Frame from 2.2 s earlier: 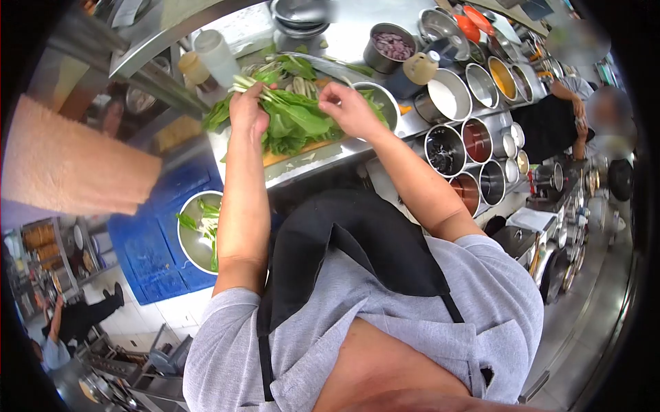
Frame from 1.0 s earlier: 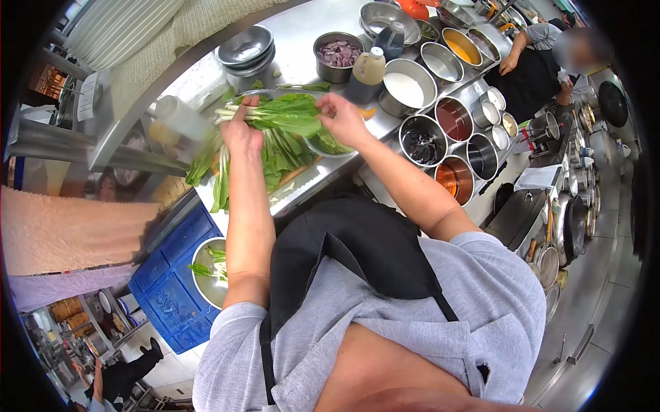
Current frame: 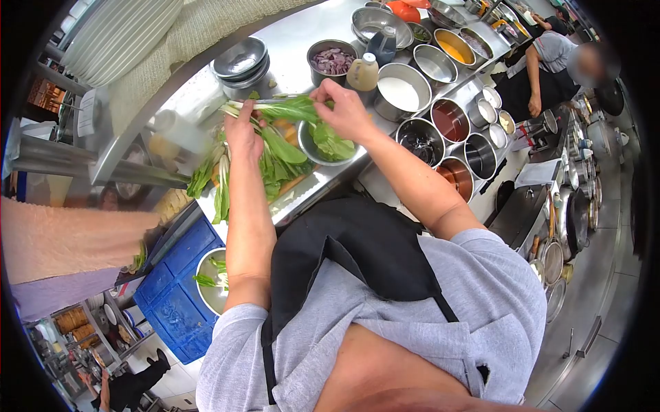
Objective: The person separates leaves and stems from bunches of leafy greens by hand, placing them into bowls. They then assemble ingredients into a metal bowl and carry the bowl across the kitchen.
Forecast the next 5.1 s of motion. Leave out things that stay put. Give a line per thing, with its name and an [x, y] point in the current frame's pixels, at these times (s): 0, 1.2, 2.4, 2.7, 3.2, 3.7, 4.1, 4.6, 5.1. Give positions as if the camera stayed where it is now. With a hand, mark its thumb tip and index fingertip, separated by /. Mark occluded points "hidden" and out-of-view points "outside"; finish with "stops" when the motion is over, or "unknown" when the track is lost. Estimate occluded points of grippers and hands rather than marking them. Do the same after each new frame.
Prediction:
long-stemmed bok choy bunch: [274, 109] [258, 122] [174, 269] [201, 292] [229, 285] hidden hidden hidden hidden
bok choy bunch with white stems: hidden hidden [233, 186] [233, 186] [233, 186] [233, 186] [228, 168] [255, 154] [258, 150]
left hand: [250, 102]/[243, 102] [231, 109]/[234, 111] [141, 272]/[143, 263] [169, 279]/[172, 276] [187, 293]/[185, 292] [260, 125]/[247, 124] [259, 133]/[252, 131] [232, 132]/[221, 129] [236, 130]/[224, 135]
right hand: [316, 106]/[323, 100] [334, 95]/[330, 101] [312, 121]/[309, 108] [321, 121]/[317, 105] [322, 119]/[318, 107] [306, 138]/[303, 130] [325, 148]/[321, 142] [273, 167]/[269, 160] [282, 157]/[284, 154]

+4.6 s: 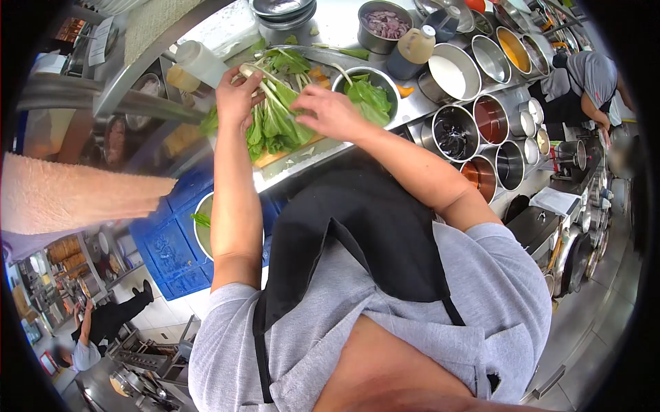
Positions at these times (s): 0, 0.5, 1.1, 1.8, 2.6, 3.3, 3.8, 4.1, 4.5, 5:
bok choy bunch with white stems: [280, 101] [285, 97] [297, 85] [275, 123] [310, 96] [290, 108] [304, 140] [306, 141] [307, 110] [227, 176]
left hand: [260, 73]/[248, 68] [265, 72]/[250, 75] [268, 67]/[257, 48] [271, 74]/[277, 59] [270, 50]/[272, 49] [285, 66]/[291, 67] [327, 118]/[322, 116] [325, 112]/[317, 116] [279, 71]/[291, 71] [198, 166]/[188, 146]
right hand: [300, 119]/[296, 111] [312, 110]/[314, 108] [316, 85]/[316, 67] [359, 44]/[352, 46] [311, 83]/[299, 76] [306, 86]/[300, 79] [335, 125]/[338, 116] [328, 118]/[336, 113] [327, 86]/[329, 81] [373, 86]/[373, 61]

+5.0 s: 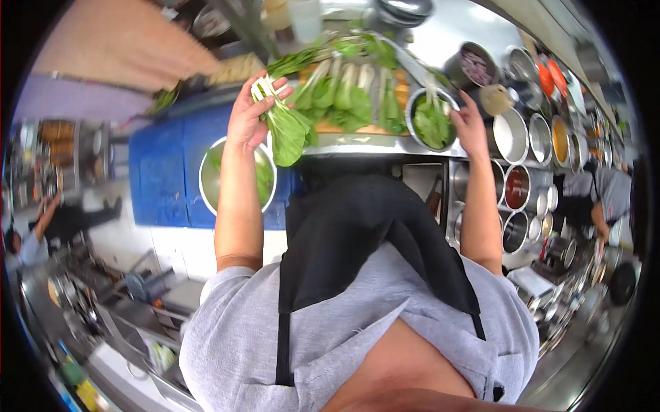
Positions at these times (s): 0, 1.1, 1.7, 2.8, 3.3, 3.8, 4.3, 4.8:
bok choy bunch with white stems: [284, 124] [249, 178] hidden hidden hidden hidden hidden hidden
broad-leaved bok choy bunch: [312, 88] [312, 88] [307, 91] [389, 109] [395, 103] [394, 102] [380, 98] [247, 149]
left hand: [273, 97]/[268, 73] [226, 189]/[221, 187] [307, 66]/[303, 61] [443, 99]/[433, 101] [412, 49]/[424, 63] [408, 54]/[398, 51] [371, 68]/[379, 58] [218, 152]/[217, 118]
right hand: [453, 114]/[461, 94] [415, 125]/[416, 104] [433, 131]/[438, 114] [446, 109]/[453, 106] [452, 109]/[458, 97] [409, 95]/[418, 82] [402, 90]/[395, 86] [247, 144]/[241, 137]

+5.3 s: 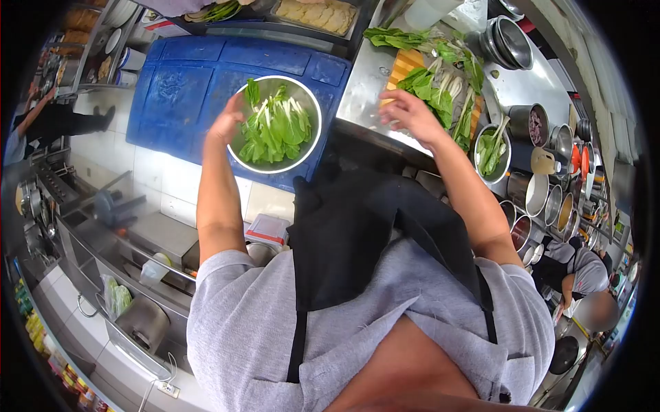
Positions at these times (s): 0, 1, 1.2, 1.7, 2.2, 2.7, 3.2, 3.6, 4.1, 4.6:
leafy bok choy bunch: [421, 84] [421, 84] [421, 84] [441, 96] [453, 104] [504, 136] [483, 128] [482, 140] [508, 132] [507, 118]
slender dark green bok choy bunch: [394, 38] [386, 34] [425, 35] [401, 58] stops
left hand: [243, 118]/[244, 91] [416, 39]/[415, 30] [429, 39]/[425, 23] [471, 87]/[465, 71] [477, 92]/[471, 83] [534, 116]/[524, 127] [526, 138]/[512, 134] [508, 124]/[499, 124] [527, 88]/[528, 96] [511, 86]/[507, 85]
right hand: [387, 109]/[380, 100] [484, 174]/[481, 164] [493, 180]/[490, 170] [496, 167]/[492, 158] [510, 182]/[509, 172] [541, 141]/[552, 120] [526, 147]/[524, 145] [510, 136]/[505, 139] [532, 149]/[526, 153] [510, 136]/[513, 126]

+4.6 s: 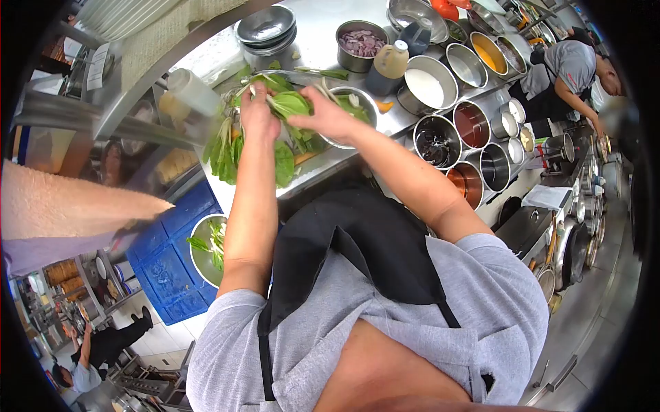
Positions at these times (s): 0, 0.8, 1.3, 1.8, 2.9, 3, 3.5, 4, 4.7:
leafy bok choy bunch: [285, 104] [188, 223] [209, 264] [209, 277] hidden hidden hidden hidden hidden
small bok choy bunch: hidden hidden hidden hidden [222, 165] [222, 165] [234, 150] [232, 148] [270, 128]
single bok choy leaf: hidden hidden [210, 277] [199, 259] [195, 236] [205, 220] [354, 98] [356, 118] [356, 118]
left hand: [259, 82]/[263, 82] [170, 217]/[169, 208] [186, 284]/[185, 277] [172, 265]/[172, 257] [170, 246]/[167, 238] [179, 224]/[177, 219] [219, 118]/[214, 113] [231, 122]/[234, 120] [303, 88]/[298, 92]
right hand: [290, 119]/[297, 100] [183, 211]/[185, 214] [208, 254]/[203, 241] [189, 258]/[191, 255] [192, 248]/[192, 236] [204, 234]/[201, 220] [340, 112]/[345, 99] [367, 117]/[368, 103] [308, 99]/[312, 89]

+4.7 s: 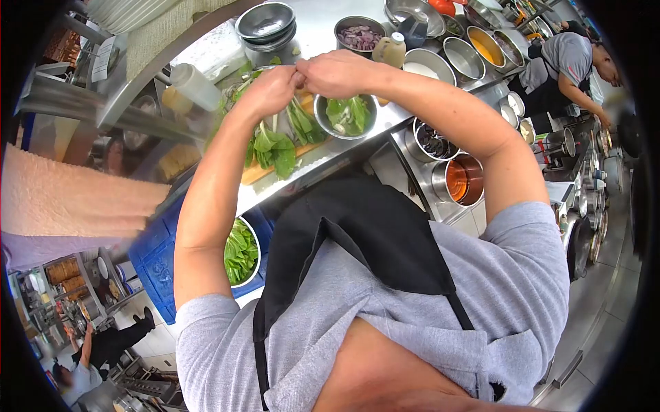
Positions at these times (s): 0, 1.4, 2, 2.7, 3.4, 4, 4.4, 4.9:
small bok choy bunch: [270, 115] [297, 115] [305, 98] [209, 192] [221, 248] hidden hidden hidden
peach towel: [74, 198] [74, 198] [74, 198] [74, 198] [74, 198] [88, 227] [67, 202] [67, 202]
left hand: [303, 76]/[298, 81] [271, 93]/[279, 96] [271, 68]/[275, 71] [199, 178]/[189, 163] [203, 251]/[190, 246] [180, 170]/[176, 166] [236, 114]/[230, 112] [211, 119]/[204, 114]
right hand: [307, 85]/[311, 77] [310, 108]/[309, 109] [339, 90]/[337, 95] [360, 109]/[357, 94] [358, 95]/[355, 84] [359, 97]/[357, 84] [371, 107]/[369, 94] [379, 98]/[375, 88]

